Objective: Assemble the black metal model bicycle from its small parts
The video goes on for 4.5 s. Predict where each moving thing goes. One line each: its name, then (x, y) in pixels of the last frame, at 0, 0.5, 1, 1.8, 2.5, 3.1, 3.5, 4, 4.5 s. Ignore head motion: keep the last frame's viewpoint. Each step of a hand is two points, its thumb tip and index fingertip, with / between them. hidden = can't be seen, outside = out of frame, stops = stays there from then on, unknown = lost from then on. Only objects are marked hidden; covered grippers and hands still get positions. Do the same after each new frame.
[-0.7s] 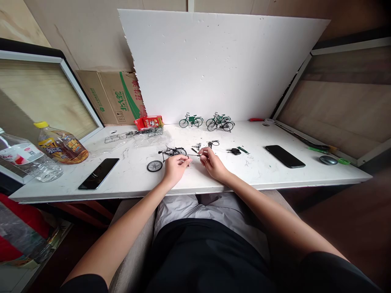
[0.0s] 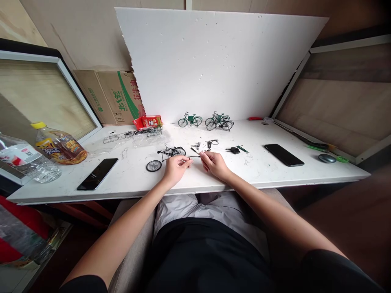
small black screwdriver: (197, 157) (197, 156) (197, 157) (197, 157) (212, 147) (202, 142) (202, 144) (214, 140) (213, 141)
right hand: (201, 153)/(205, 165) (200, 154)/(203, 163) (200, 155)/(202, 160) (199, 155)/(202, 160) (209, 152)/(216, 148) (204, 154)/(203, 148) (198, 155)/(204, 149) (199, 152)/(210, 149) (198, 154)/(210, 149)

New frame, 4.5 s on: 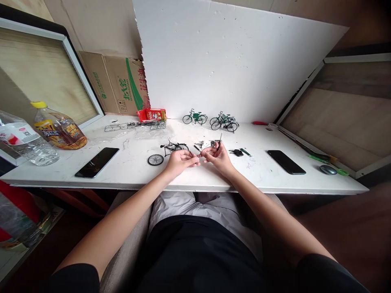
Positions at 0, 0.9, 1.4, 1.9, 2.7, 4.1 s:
small black screwdriver: (220, 140) (218, 139) (218, 140) (220, 141) (217, 142) (206, 157)
right hand: (203, 152)/(215, 149) (204, 154)/(215, 149) (204, 154)/(215, 149) (204, 155)/(217, 150) (204, 154)/(214, 151) (209, 157)/(207, 155)

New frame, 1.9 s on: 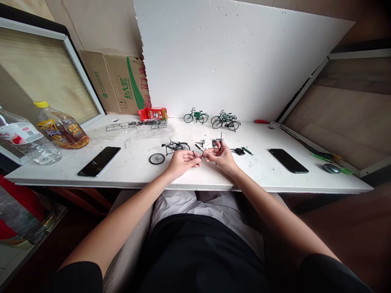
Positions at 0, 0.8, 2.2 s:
small black screwdriver: (221, 139) (218, 140) (207, 156)
right hand: (205, 154)/(218, 148) (206, 152)/(215, 150) (210, 155)/(209, 154)

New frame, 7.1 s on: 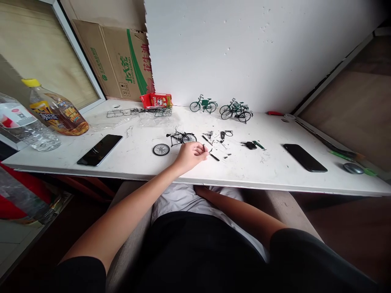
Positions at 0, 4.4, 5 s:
left hand: (211, 154)/(207, 153) (211, 154)/(206, 153) (218, 148)/(209, 147)

